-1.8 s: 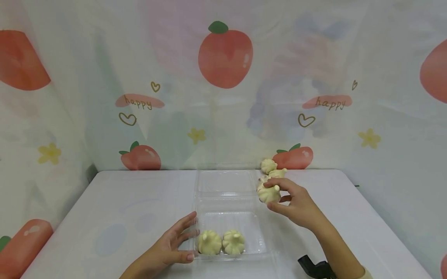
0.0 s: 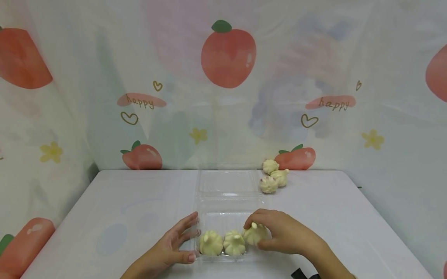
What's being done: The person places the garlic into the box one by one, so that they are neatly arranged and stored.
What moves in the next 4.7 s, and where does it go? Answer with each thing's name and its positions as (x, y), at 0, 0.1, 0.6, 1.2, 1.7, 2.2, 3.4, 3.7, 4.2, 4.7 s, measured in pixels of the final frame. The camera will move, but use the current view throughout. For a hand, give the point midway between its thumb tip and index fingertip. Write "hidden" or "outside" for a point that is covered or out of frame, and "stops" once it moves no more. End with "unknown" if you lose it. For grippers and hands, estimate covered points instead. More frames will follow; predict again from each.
right hand: (261, 236) (261, 238) (263, 243) (258, 236) (262, 216) (268, 203) (280, 194) (282, 190) (279, 182) (276, 186)

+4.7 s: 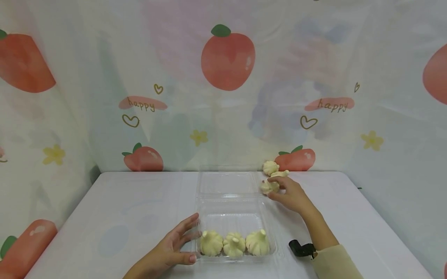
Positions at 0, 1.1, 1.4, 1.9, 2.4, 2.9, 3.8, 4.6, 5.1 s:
white garlic bulb: (270, 188) (272, 202) (272, 203) (273, 200) (275, 195) (273, 194) (266, 195) (256, 199) (255, 196)
right hand: (276, 187) (278, 198) (278, 200) (280, 196) (282, 193) (281, 191) (274, 194) (263, 199) (263, 196)

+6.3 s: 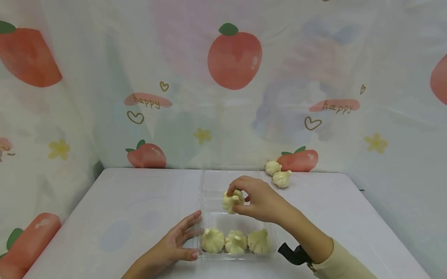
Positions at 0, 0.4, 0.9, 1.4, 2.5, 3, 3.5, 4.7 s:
white garlic bulb: (233, 202) (222, 208) (215, 218) stops
right hand: (239, 202) (227, 209) (222, 218) (219, 219) (236, 199) (261, 178) (280, 171) (293, 172)

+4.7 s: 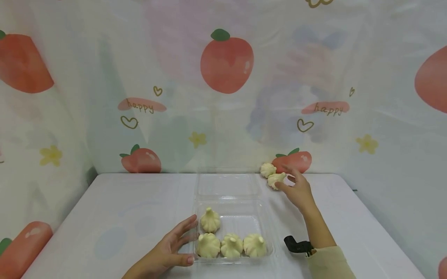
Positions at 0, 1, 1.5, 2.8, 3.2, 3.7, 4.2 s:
white garlic bulb: (277, 181) (271, 191) (271, 193) (265, 181) (254, 188) (247, 197) (240, 205)
right hand: (287, 173) (277, 187) (277, 190) (272, 179) (262, 187) (255, 199) (247, 206)

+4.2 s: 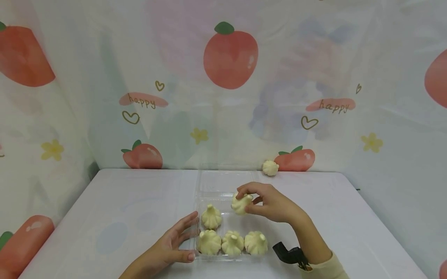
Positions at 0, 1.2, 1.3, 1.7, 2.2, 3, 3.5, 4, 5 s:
white garlic bulb: (242, 203) (231, 218) (230, 219) (229, 220) (230, 219) stops
right hand: (249, 204) (234, 216) (235, 217) (234, 218) (234, 215) (240, 205) (253, 195) (263, 187) (277, 178)

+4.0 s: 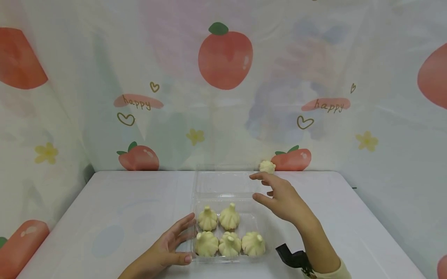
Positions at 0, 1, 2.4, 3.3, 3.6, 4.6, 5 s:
white garlic bulb: (267, 167) (267, 167) (267, 167) (265, 169) (262, 174) (267, 186) (267, 187)
right hand: (259, 187) (273, 178) (279, 175) (275, 166) (273, 170) (279, 181) (277, 182)

